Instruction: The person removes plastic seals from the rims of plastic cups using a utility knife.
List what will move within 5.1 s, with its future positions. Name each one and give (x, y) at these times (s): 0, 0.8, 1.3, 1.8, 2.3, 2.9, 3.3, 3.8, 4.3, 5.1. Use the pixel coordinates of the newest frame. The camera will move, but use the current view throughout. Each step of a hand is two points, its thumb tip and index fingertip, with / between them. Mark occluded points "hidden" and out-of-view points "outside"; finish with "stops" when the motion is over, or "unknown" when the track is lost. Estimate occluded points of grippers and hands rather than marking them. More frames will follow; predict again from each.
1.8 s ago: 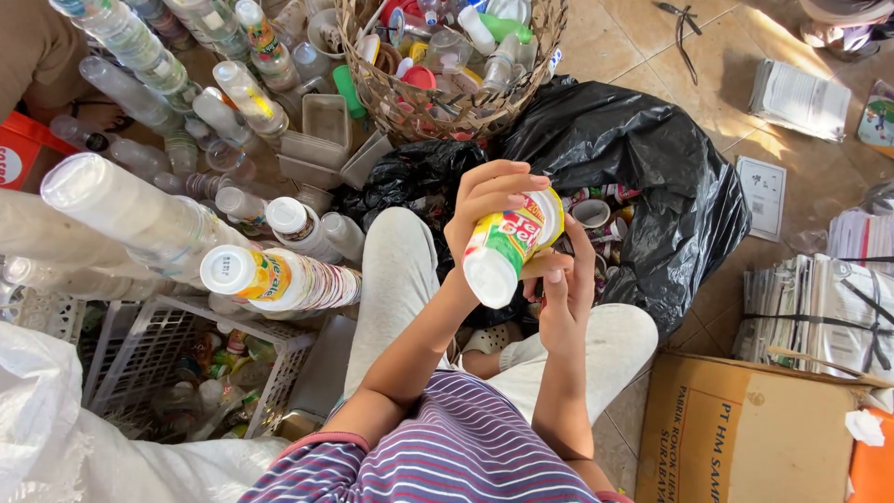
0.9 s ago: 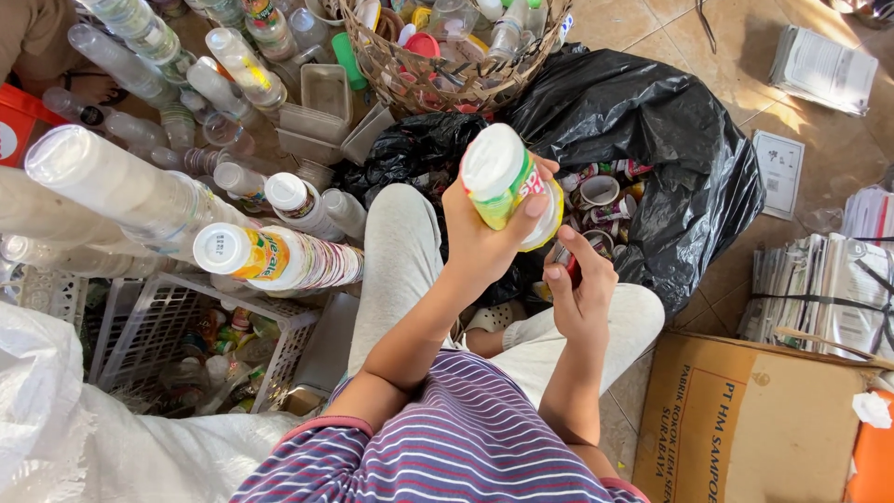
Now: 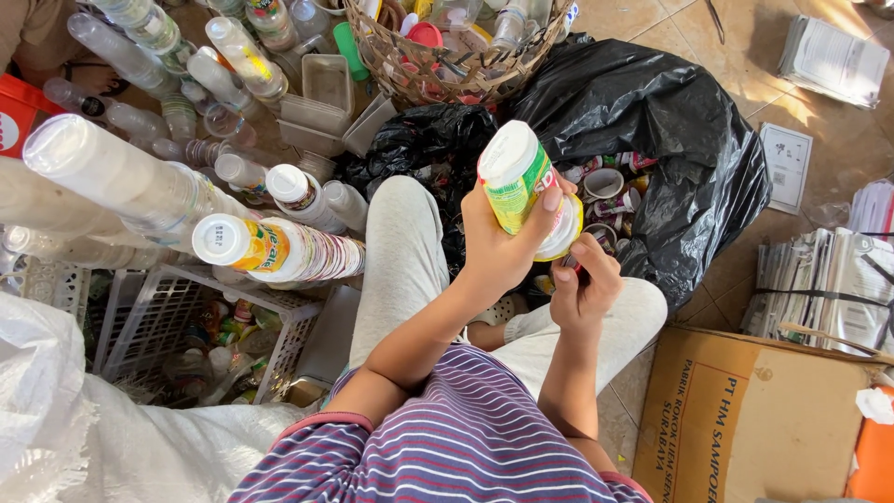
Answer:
plastic drink cup with yellow and green label: (528, 189) (482, 150) (491, 153) (463, 142) (481, 194) (478, 238) (508, 239) (513, 243) (511, 244) (520, 235)
red utility knife: (571, 263) (612, 223) (594, 238) (578, 252) (563, 265) (560, 273) (564, 268) (566, 266) (578, 273) (559, 271)
left hand: (566, 196)/(551, 165) (504, 142)/(489, 142) (515, 149)/(497, 150) (482, 135)/(475, 138) (491, 186)/(494, 164) (504, 235)/(486, 203) (543, 246)/(527, 205) (543, 248)/(525, 212) (547, 253)/(525, 201) (561, 270)/(520, 189)
right hand: (560, 269)/(566, 245) (546, 197)/(549, 170) unknown

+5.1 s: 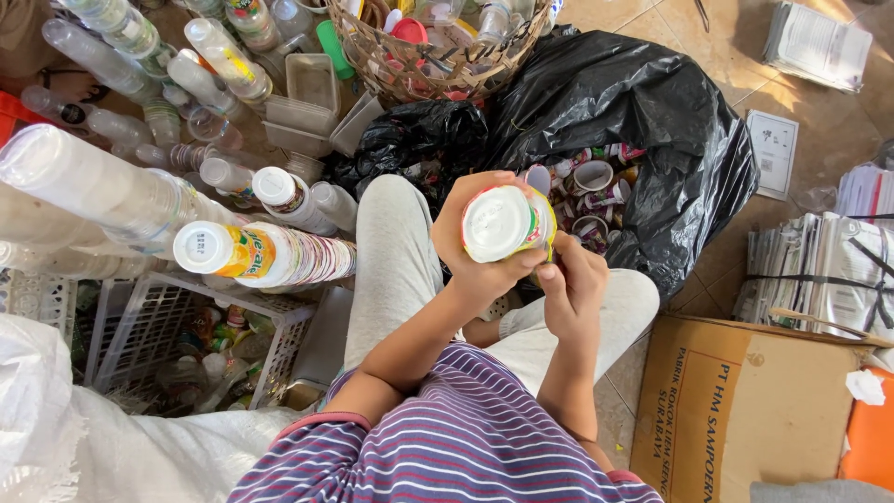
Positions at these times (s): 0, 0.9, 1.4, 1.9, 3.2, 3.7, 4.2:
plastic drink cup with yellow and green label: (508, 224) (506, 226) (518, 224) (520, 228) (504, 214) (488, 214) (497, 228)
left hand: (550, 258)/(507, 177) (531, 246)/(514, 185) (547, 249)/(539, 181) (538, 258)/(548, 186) (571, 242)/(517, 187) (547, 217)/(498, 182) (552, 248)/(514, 193)
right hand: (546, 267)/(535, 258) (554, 255)/(538, 260) (563, 252)/(543, 257) (565, 261)/(543, 271) (540, 252)/(534, 254) (537, 255)/(534, 256) (556, 252)/(543, 261)

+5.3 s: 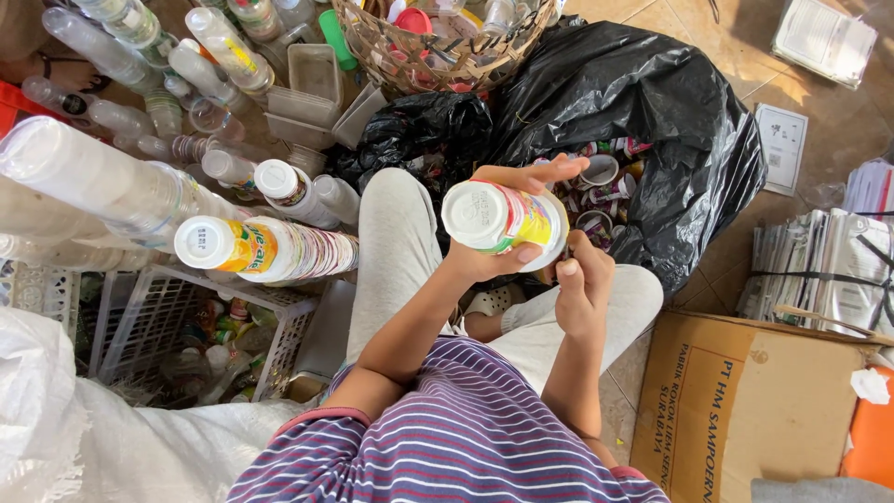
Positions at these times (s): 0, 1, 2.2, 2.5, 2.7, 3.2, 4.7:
plastic drink cup with yellow and green label: (504, 221) (493, 192) (499, 174) (501, 171) (495, 177) (491, 191) (500, 209)
red utility knife: (567, 253) (540, 261) (546, 246) (548, 244) (541, 239) (551, 252) (551, 261)
left hand: (546, 254)/(540, 190) (544, 216)/(518, 145) (518, 203)/(464, 110) (519, 191)/(492, 113) (552, 204)/(496, 117) (552, 214)/(501, 146) (561, 232)/(499, 165)
right hand: (568, 258)/(549, 272) (558, 234)/(532, 257) (549, 247)/(529, 251) (545, 248)/(531, 250) (538, 240)/(526, 245) (550, 266)/(573, 202) (537, 272)/(533, 244)

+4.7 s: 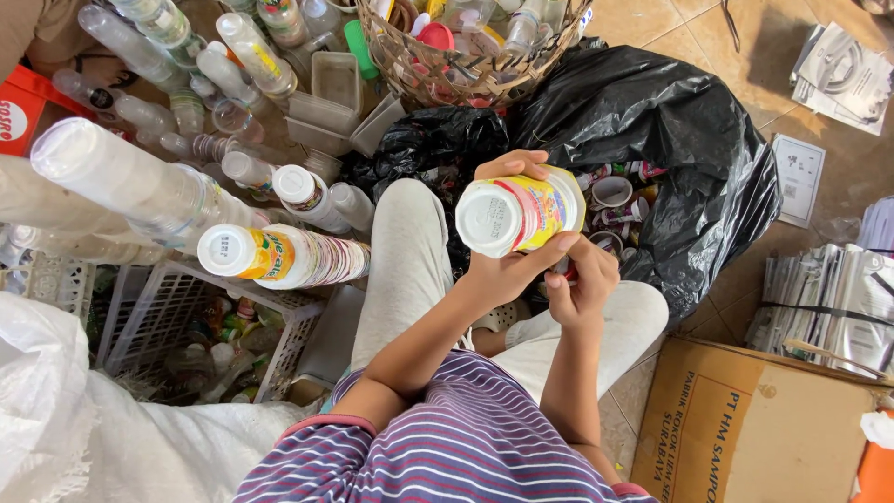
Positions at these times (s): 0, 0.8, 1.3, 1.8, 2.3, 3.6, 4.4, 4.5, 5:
plastic drink cup with yellow and green label: (520, 214) (526, 214) (527, 212) (530, 225) (525, 218) (542, 227) (552, 250) stops
red utility knife: (566, 268) (575, 263) (572, 274) (583, 264) (580, 255) (590, 267) (600, 270) (599, 271) hidden
left hand: (579, 240)/(522, 171) (586, 254)/(530, 177) (588, 255)/(543, 176) (591, 249)/(524, 186) (582, 243)/(528, 179) (579, 274)/(570, 194) (576, 298)/(588, 218) (573, 292)/(584, 211) (580, 300)/(602, 217)
right hand: (551, 279)/(547, 251) (559, 270)/(565, 249) (549, 285)/(559, 256) (574, 266)/(564, 250) (571, 255)/(563, 247) (597, 261)/(569, 267) (600, 275)/(571, 282) (599, 275)/(570, 285) (610, 276)/(580, 292)

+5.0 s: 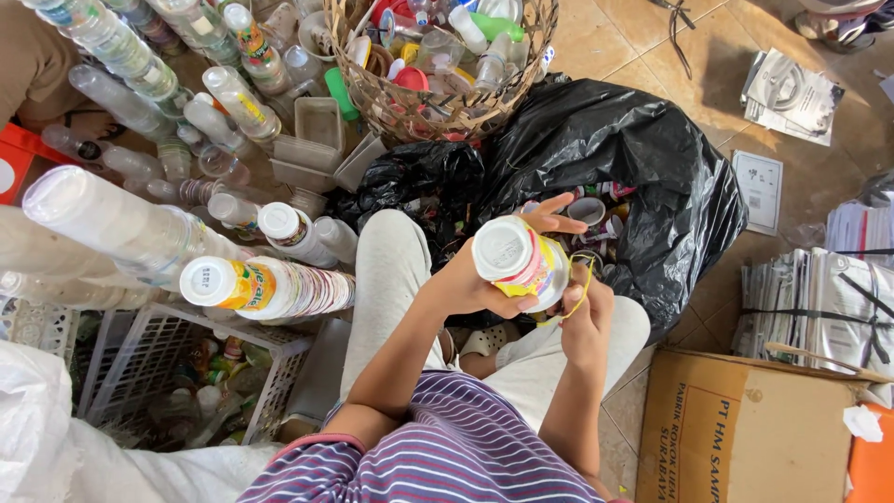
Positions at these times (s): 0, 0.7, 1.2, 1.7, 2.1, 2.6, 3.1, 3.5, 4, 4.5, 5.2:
plastic drink cup with yellow and green label: (520, 261) (519, 252) (526, 233) (523, 234) (529, 257) (535, 251) (514, 224) (512, 223) stops
red utility knife: hidden hidden (547, 297) (537, 295) (539, 297) (542, 300) (530, 278) (531, 259) (531, 276) (532, 292) (535, 293)
left hand: (548, 310)/(560, 230) (537, 301)/(542, 219) (520, 278)/(524, 195) (504, 275)/(497, 193) (523, 304)/(503, 221) (525, 294)/(510, 215) (512, 261)/(484, 194) (520, 258)/(481, 193) (508, 260)/(485, 195) (485, 255)/(481, 188) (476, 239)/(495, 184)
right hand: (579, 286)/(555, 304) (572, 278)/(548, 297) (543, 293)/(536, 285) (527, 299)/(532, 285) (528, 305)/(537, 296) (548, 295)/(537, 296) (528, 289)/(521, 286) (530, 266)/(522, 263) (557, 255)/(524, 263) (562, 255)/(522, 265) (559, 270)/(521, 280)

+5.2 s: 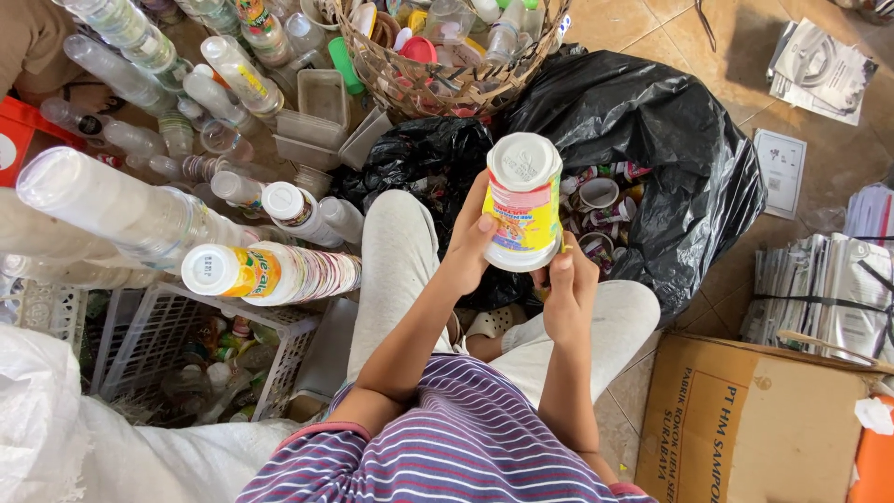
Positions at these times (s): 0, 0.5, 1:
plastic drink cup with yellow and green label: (522, 201) (539, 181) (552, 175)
left hand: (488, 220)/(510, 163) (528, 267)/(531, 178) (556, 248)/(538, 167)
right hand: (575, 255)/(533, 263) (554, 248)/(533, 251) (561, 249)/(542, 259)

